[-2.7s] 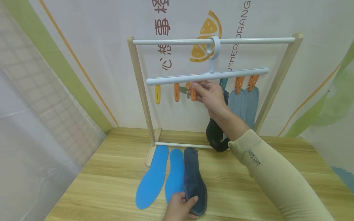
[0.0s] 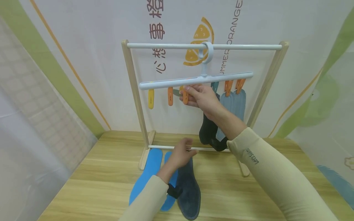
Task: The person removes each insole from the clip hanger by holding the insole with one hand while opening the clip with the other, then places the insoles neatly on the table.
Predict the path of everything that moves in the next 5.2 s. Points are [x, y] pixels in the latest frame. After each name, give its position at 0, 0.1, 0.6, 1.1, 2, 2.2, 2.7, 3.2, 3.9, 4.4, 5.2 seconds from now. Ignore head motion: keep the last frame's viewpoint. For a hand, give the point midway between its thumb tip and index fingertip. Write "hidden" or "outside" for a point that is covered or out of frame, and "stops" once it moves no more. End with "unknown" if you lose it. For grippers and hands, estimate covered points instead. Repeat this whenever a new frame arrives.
pale blue clip hanger: [202, 80] [201, 80] [202, 80] [198, 80] [196, 79] [197, 79] [198, 79] [197, 79] stops
left hand: [193, 144] [195, 143] [203, 139] [201, 147] [199, 147] [200, 147] [201, 148] [199, 150] [196, 152] [196, 154] [199, 156]
right hand: [182, 87] [181, 88] [181, 87] [179, 87] [190, 89] [196, 89] [207, 91] [212, 90] [208, 92] [204, 90] [202, 87]

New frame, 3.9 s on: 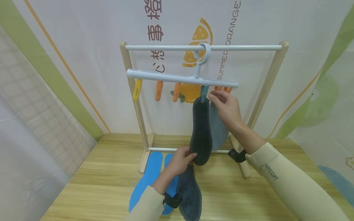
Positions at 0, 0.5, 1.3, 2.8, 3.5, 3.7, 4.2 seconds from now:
dark navy insole: [201, 131] [202, 133] [204, 134] [207, 168] [211, 186] stops
left hand: [196, 153] [197, 155] [199, 157] [197, 189] [201, 205] [199, 205] [202, 210]
right hand: [208, 93] [203, 91] stops

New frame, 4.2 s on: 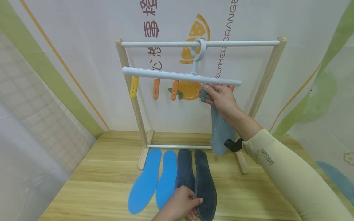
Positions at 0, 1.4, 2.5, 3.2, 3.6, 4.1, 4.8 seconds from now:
gray-blue insole: [220, 127] [220, 127] [218, 127] [221, 130] [222, 132] [225, 134] [226, 136]
pale blue clip hanger: [192, 77] [192, 77] [192, 78] [192, 78] [194, 77] [198, 77] [199, 78]
left hand: [197, 207] [197, 200] [210, 148] [215, 153] [215, 155] [218, 157] [216, 160]
right hand: [201, 86] [201, 86] [200, 87] [201, 88] [204, 89] [215, 93] [233, 99]

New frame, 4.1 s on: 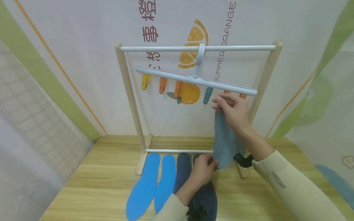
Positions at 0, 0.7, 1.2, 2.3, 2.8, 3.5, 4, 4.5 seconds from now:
gray-blue insole: [223, 138] [224, 140] [218, 144] [216, 145] stops
left hand: [217, 161] [215, 164] [208, 166] [204, 171] [203, 172] [202, 169] [202, 168] [200, 170]
right hand: [214, 96] [231, 103] [234, 103] [222, 95] [221, 94] [224, 94] [226, 94] [226, 92]

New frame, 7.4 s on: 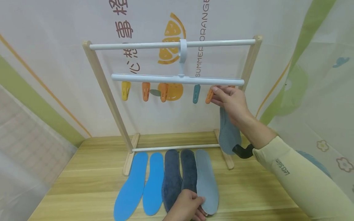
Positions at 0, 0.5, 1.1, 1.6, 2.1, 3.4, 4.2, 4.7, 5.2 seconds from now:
gray-blue insole: [206, 182] [206, 183] [212, 191] stops
gray-blue insole: [229, 129] [229, 129] [229, 129] [229, 129] [229, 129] [234, 134] [232, 135] [237, 145] [235, 153]
left hand: [203, 205] [200, 206] [197, 206] [199, 176] [209, 158] [226, 153] [221, 158] [220, 168] [219, 173]
right hand: [210, 88] [209, 88] [210, 88] [210, 88] [210, 88] [213, 88] [238, 96] [233, 97] [228, 98]

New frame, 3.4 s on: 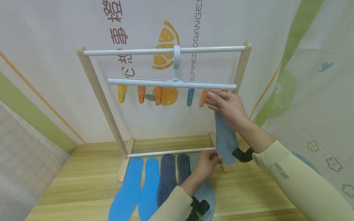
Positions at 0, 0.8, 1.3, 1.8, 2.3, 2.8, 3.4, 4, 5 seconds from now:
gray-blue insole: [226, 136] [223, 138] [225, 145] [223, 151] [221, 151] [223, 153] [219, 165] [220, 177] [217, 184]
pale blue clip hanger: [175, 84] [175, 84] [176, 84] [175, 85] [176, 84] [178, 84] [178, 83] [180, 84] [185, 83]
left hand: [220, 156] [216, 161] [215, 171] [214, 176] [212, 178] [213, 181] [211, 192] [215, 199] [213, 206]
right hand: [207, 92] [231, 100] [226, 101] [221, 102] [220, 103] [223, 102] [223, 101] [226, 102] [220, 120]

